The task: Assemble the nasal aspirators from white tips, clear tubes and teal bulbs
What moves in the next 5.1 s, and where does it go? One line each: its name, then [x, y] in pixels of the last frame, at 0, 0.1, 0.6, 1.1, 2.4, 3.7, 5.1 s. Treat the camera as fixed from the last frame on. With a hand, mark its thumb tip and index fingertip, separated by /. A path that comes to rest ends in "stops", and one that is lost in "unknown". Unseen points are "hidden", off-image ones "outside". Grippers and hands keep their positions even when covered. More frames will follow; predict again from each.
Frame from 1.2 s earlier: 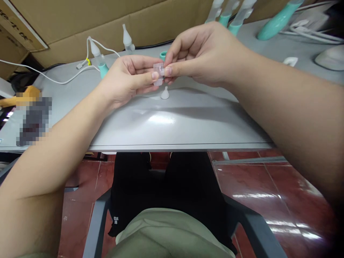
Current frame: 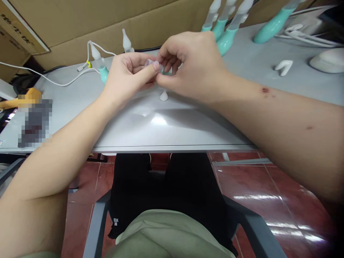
clear plastic tube: [152, 65] [153, 66] [156, 64] [189, 23] [164, 49] [159, 70] [147, 67]
teal bulb: [167, 72] [167, 72] [167, 72] [167, 72] [152, 75] [141, 76] [133, 71]
left hand: [169, 64]/[159, 68] [164, 66]/[160, 69] [169, 61]/[162, 64] [155, 75]/[152, 72] [158, 73]/[155, 81] [155, 76]/[148, 78] [152, 74]/[145, 72]
right hand: [167, 77]/[162, 68] [167, 77]/[161, 69] [159, 78]/[156, 67] [179, 35]/[190, 15] [150, 67]/[166, 41] [156, 76]/[152, 78] [159, 98]/[165, 80]

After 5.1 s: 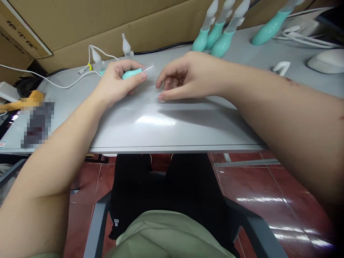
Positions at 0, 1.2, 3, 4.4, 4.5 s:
clear plastic tube: [147, 70] [150, 78] [151, 79] [157, 53] [155, 52]
teal bulb: [132, 75] [136, 81] [137, 82] [152, 66] [152, 66]
white tip: [162, 99] [158, 74] [161, 71] [159, 35] [155, 35]
left hand: [151, 77]/[144, 75] [158, 81]/[146, 86] [161, 82]/[149, 81] [83, 30]/[77, 29] [100, 45]/[91, 35]
right hand: [158, 100]/[164, 82] [158, 77]/[159, 74] [151, 85]/[151, 73] [161, 45]/[157, 49] [156, 48]/[156, 51]

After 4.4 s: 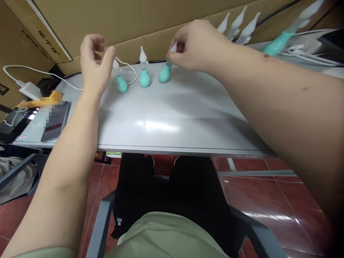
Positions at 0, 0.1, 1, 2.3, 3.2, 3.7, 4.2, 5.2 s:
clear plastic tube: [169, 63] [167, 62] [180, 58] [158, 75] [168, 57] hidden hidden [168, 59]
teal bulb: [164, 75] [164, 74] [169, 71] [146, 91] [166, 72] stops
white tip: [174, 49] [170, 48] [191, 43] [165, 68] [169, 44] stops
clear plastic tube: [118, 72] [118, 72] [118, 72] [118, 72] [118, 72] [122, 72] [125, 71] [126, 73]
white tip: [115, 64] [115, 64] [115, 64] [115, 64] [115, 64] [120, 61] [129, 60] [137, 66]
left hand: [106, 41]/[99, 39] [118, 54]/[110, 45] [128, 65]/[119, 62] [160, 73]/[156, 86] [127, 72]/[116, 62] [130, 80]/[120, 77] unknown
right hand: [173, 56]/[170, 59] [169, 59]/[169, 61] [180, 56]/[181, 58] [161, 68]/[166, 66] [172, 53]/[171, 41] [151, 78]/[153, 74] [120, 69]/[127, 62] [122, 63]/[131, 73]

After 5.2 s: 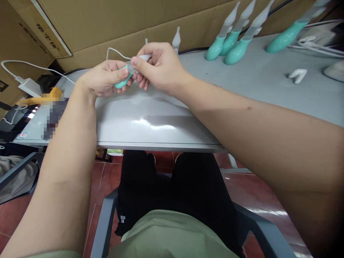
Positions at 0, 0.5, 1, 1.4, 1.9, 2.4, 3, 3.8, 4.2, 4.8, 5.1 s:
teal bulb: [124, 80] [125, 84] [128, 80] [130, 78] [130, 84] [130, 84] [130, 84] [130, 84] hidden hidden hidden
clear plastic tube: [132, 67] [134, 74] [138, 67] [137, 77] [138, 73] [138, 77] [137, 80] [128, 78] [130, 79] stops
white tip: [143, 59] [145, 65] [152, 56] [146, 68] [148, 61] [144, 64] [142, 71] [130, 100] [133, 102] stops
left hand: [136, 73]/[129, 81] [133, 80]/[132, 86] unknown
right hand: [127, 56]/[136, 66] [126, 61]/[134, 72] [135, 59]/[142, 62] [129, 80]/[137, 74] [137, 62]/[143, 70] [134, 65]/[138, 71] [133, 73]/[143, 73] [130, 104]/[131, 104] [129, 80]/[136, 77] [139, 74]/[137, 74] [136, 74]/[137, 76]

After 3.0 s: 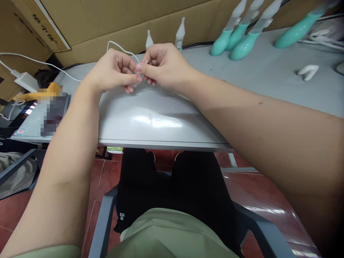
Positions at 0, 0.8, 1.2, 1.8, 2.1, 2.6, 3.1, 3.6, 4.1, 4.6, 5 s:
clear plastic tube: [138, 75] [129, 72] [131, 73] [134, 72] [134, 72] [133, 72] [133, 73] [134, 72] [133, 74] [134, 76] [133, 73]
white tip: [143, 64] [130, 96] [133, 98] stops
left hand: [142, 82]/[138, 78] [135, 82]/[128, 73] [143, 78]/[127, 72] [145, 74]/[128, 70] [142, 75]/[128, 71] [141, 77]/[128, 70] [143, 74]/[129, 72] [143, 76]/[128, 71] [138, 77]/[126, 72] stops
right hand: [134, 67]/[144, 67] [130, 100]/[132, 100] [130, 75]/[137, 71] [140, 68]/[138, 68] [137, 68]/[137, 70] [141, 69]/[139, 68] [143, 73]/[140, 71] [139, 70]/[138, 69] [134, 69]/[136, 71] [129, 74]/[139, 71] [139, 73]/[134, 68]

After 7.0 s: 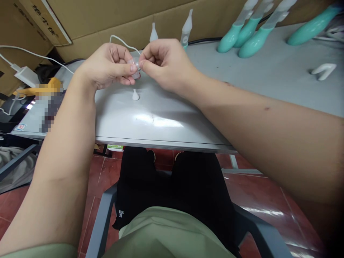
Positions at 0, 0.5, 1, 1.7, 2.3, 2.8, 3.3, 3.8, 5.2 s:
clear plastic tube: [135, 70] [136, 71] [136, 71] [136, 71] [135, 74] [135, 72] [135, 72] [130, 76] [138, 69]
white tip: [135, 95] [135, 95] [135, 95] [135, 95] [135, 95] [135, 95] [135, 95] [135, 95] [143, 61]
left hand: [142, 73]/[129, 68] [143, 74]/[131, 68] [142, 75]/[130, 68] [145, 75]/[131, 70] [141, 79]/[133, 73] [144, 77]/[131, 69] [143, 77]/[130, 69] [137, 86]/[130, 78] [155, 72]/[139, 69]
right hand: [145, 66]/[141, 67] [146, 71]/[143, 67] [142, 67]/[143, 68] [144, 69]/[141, 69] [138, 76]/[142, 76] [136, 71]/[140, 67] [133, 71]/[140, 68] [144, 82]/[142, 78] [146, 69]/[142, 57]

